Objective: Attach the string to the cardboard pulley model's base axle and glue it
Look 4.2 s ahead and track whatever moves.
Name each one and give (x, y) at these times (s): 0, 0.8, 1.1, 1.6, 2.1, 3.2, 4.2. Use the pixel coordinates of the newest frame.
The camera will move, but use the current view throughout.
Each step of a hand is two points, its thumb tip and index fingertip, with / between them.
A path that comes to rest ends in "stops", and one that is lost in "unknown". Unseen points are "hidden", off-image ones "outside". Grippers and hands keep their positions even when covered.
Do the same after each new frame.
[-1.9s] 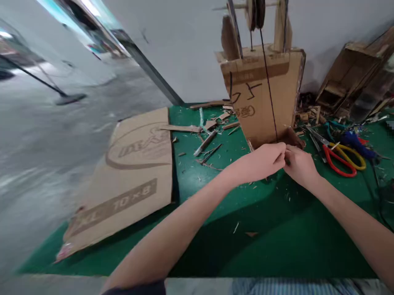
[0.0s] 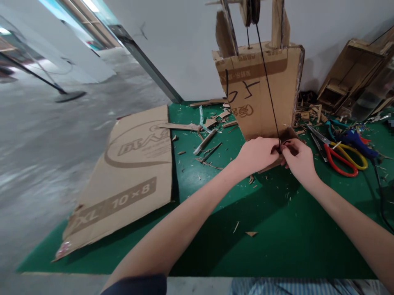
left hand: (274, 151)/(274, 155) (273, 149)/(273, 152) (274, 148)/(274, 151) (275, 149)/(275, 153) (274, 150)/(274, 155) (276, 144)/(278, 150) (278, 149)/(282, 149)
right hand: (281, 146)/(282, 147) (280, 149)/(275, 151) (281, 151)/(276, 153) (282, 152)/(277, 154) (279, 155)/(278, 154) (285, 162)/(286, 164) (287, 151)/(289, 153)

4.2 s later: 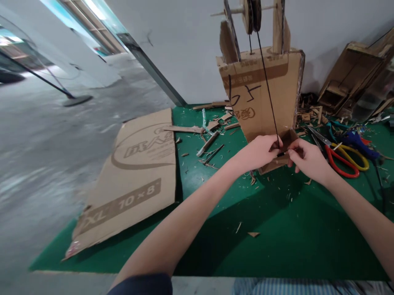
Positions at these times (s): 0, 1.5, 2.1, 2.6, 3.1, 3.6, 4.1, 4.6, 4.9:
left hand: (279, 150)/(283, 150) (282, 155)/(281, 150) (279, 159)/(281, 155) (275, 153)/(278, 153) (275, 153)/(278, 152) (279, 157)/(281, 148) (279, 153)/(281, 154) stops
right hand: (289, 152)/(290, 154) (286, 153)/(284, 150) (286, 161)/(276, 160) (283, 150)/(277, 151) (283, 150)/(281, 146) (285, 150)/(282, 151) (288, 151)/(283, 155) (287, 150)/(282, 153) (287, 150)/(281, 150)

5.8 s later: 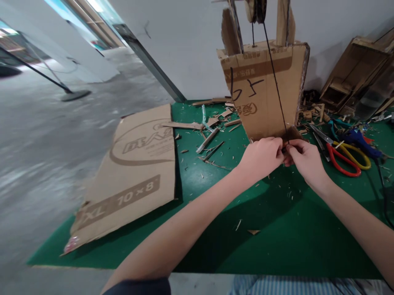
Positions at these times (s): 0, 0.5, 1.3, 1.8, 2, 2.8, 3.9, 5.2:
black string: (277, 85) (279, 86) (272, 87) (273, 88) (273, 88) (272, 88) (273, 86) (285, 89)
left hand: (277, 152)/(278, 153) (274, 154)/(269, 154) (270, 154)/(267, 159) (273, 161)/(268, 167) (282, 151)/(280, 154) (279, 145)/(278, 151) (278, 153)/(278, 150) (287, 144)/(292, 146)
right hand: (286, 146)/(284, 146) (292, 149)/(291, 151) (290, 147)/(294, 150) (275, 156)/(279, 161) (280, 161)/(280, 163) (286, 161)/(288, 162) (290, 150)/(287, 148) (294, 146)/(289, 145)

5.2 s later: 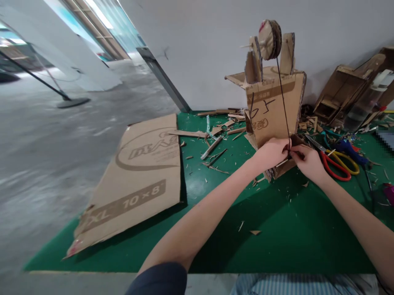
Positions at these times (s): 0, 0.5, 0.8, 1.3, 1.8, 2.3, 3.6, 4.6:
left hand: (285, 151)/(290, 153) (284, 153)/(290, 157) (284, 154)/(286, 156) (283, 155)/(286, 157) (284, 155)/(286, 159) (288, 147)/(282, 157) (283, 153)/(288, 152) (285, 161)/(282, 161)
right hand: (292, 153)/(288, 152) (289, 154)/(286, 155) (289, 155)/(286, 155) (290, 154)/(287, 156) (291, 156)/(288, 155) (291, 158)/(289, 159) (292, 157)/(291, 158) (291, 155)/(292, 160)

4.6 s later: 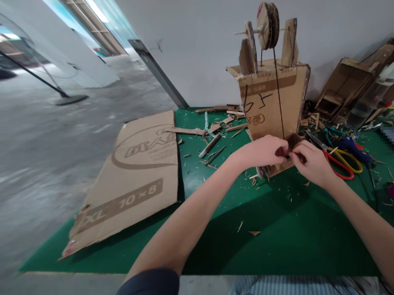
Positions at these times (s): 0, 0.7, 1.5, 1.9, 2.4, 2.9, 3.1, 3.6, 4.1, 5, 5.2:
blue hot glue gun: (352, 147) (351, 143) (350, 142) (352, 133) (331, 139) (321, 144) (318, 150) (319, 148) (343, 134) (341, 144) (341, 144)
thin wooden stick: hidden hidden hidden (348, 156) (327, 195) stops
left hand: (285, 159)/(282, 160) (281, 169)/(285, 170) (279, 161)/(283, 160) (275, 155)/(277, 157) (274, 159)/(281, 158) (282, 156)/(278, 155) (281, 156)/(277, 157) (279, 155)/(276, 156) (279, 156)/(275, 158) (279, 152)/(282, 154) (278, 152)/(281, 154)
right hand: (291, 154)/(293, 159) (345, 143)/(345, 141) (346, 146)/(354, 141) (345, 137)/(349, 130) (326, 144)/(334, 137) (323, 149)/(328, 138) (318, 153)/(326, 135) (321, 150)/(324, 145) (337, 139)/(343, 130) (281, 162)/(280, 164) (281, 165)/(280, 165)

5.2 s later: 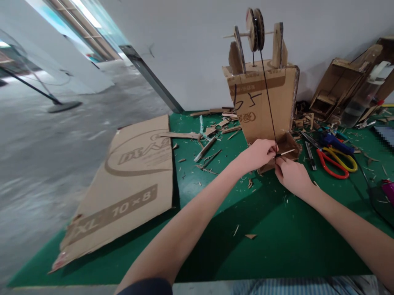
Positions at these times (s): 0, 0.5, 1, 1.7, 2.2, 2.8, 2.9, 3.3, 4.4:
left hand: (274, 153)/(278, 155) (273, 159)/(275, 160) (272, 157)/(273, 159) (273, 151)/(279, 153) (274, 153)/(279, 144) (274, 153)/(277, 148) (273, 153)/(278, 149) (274, 154)/(277, 155) (272, 154)/(276, 157)
right hand: (277, 166)/(277, 167) (276, 168)/(277, 167) (280, 165)/(283, 170) (280, 152)/(274, 153) (279, 151)/(275, 150) (278, 152)/(276, 151) (279, 152)/(277, 151) (284, 153)/(282, 154) (277, 154)/(275, 154)

